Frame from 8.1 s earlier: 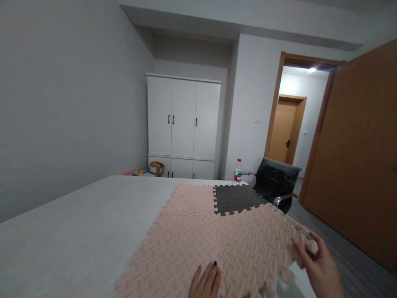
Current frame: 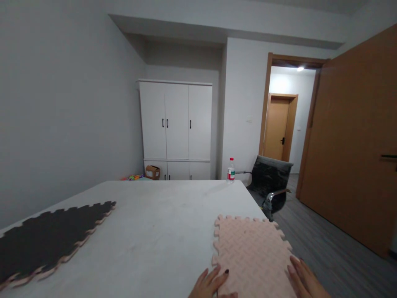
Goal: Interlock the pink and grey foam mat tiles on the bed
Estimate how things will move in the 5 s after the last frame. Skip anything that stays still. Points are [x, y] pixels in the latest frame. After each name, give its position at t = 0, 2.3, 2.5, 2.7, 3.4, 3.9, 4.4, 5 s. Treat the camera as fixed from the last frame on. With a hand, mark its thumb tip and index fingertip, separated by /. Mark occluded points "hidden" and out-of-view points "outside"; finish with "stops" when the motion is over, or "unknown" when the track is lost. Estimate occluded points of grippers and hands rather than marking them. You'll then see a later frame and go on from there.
dark grey foam mat tile: [50, 238] hidden hidden [179, 245] [173, 255] [175, 256] [172, 250] [172, 250]
pink foam mat tile: [251, 254] [242, 247] stops
right hand: [291, 271]/[289, 261] [277, 254]/[277, 242] [278, 255]/[277, 243] [277, 255]/[278, 243] [277, 254]/[277, 242] [272, 245]/[272, 235] [202, 225]/[205, 214] [198, 229]/[204, 218]

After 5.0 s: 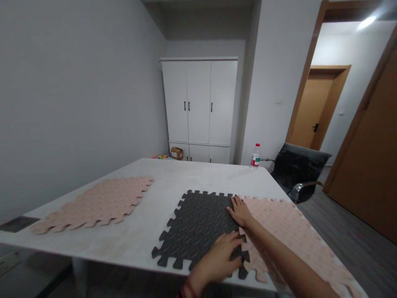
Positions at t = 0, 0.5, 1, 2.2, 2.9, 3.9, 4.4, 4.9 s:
pink foam mat tile: [102, 200] [150, 169] [183, 147] [258, 181] [257, 180] stops
right hand: [227, 207]/[231, 197] [269, 207]/[263, 206] [293, 189]/[287, 188] [278, 187]/[279, 185] [261, 190]/[269, 185] [260, 196]/[269, 188] stops

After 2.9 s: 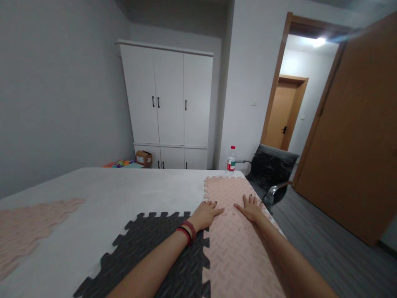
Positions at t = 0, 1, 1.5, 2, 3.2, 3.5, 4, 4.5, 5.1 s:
pink foam mat tile: [28, 232] [28, 232] [28, 232] hidden [178, 195] [181, 195] [181, 195] [177, 194] [177, 194]
left hand: [217, 215]/[225, 210] [221, 226]/[222, 216] unknown
right hand: [236, 204]/[245, 196] [234, 213]/[244, 199] stops

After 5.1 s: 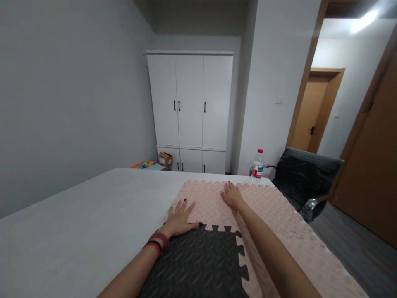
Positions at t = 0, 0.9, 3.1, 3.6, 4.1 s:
left hand: [199, 225]/[194, 203] [200, 224]/[194, 203] outside outside outside
right hand: [222, 193]/[226, 185] [206, 220]/[209, 205] [223, 234]/[229, 223] unknown

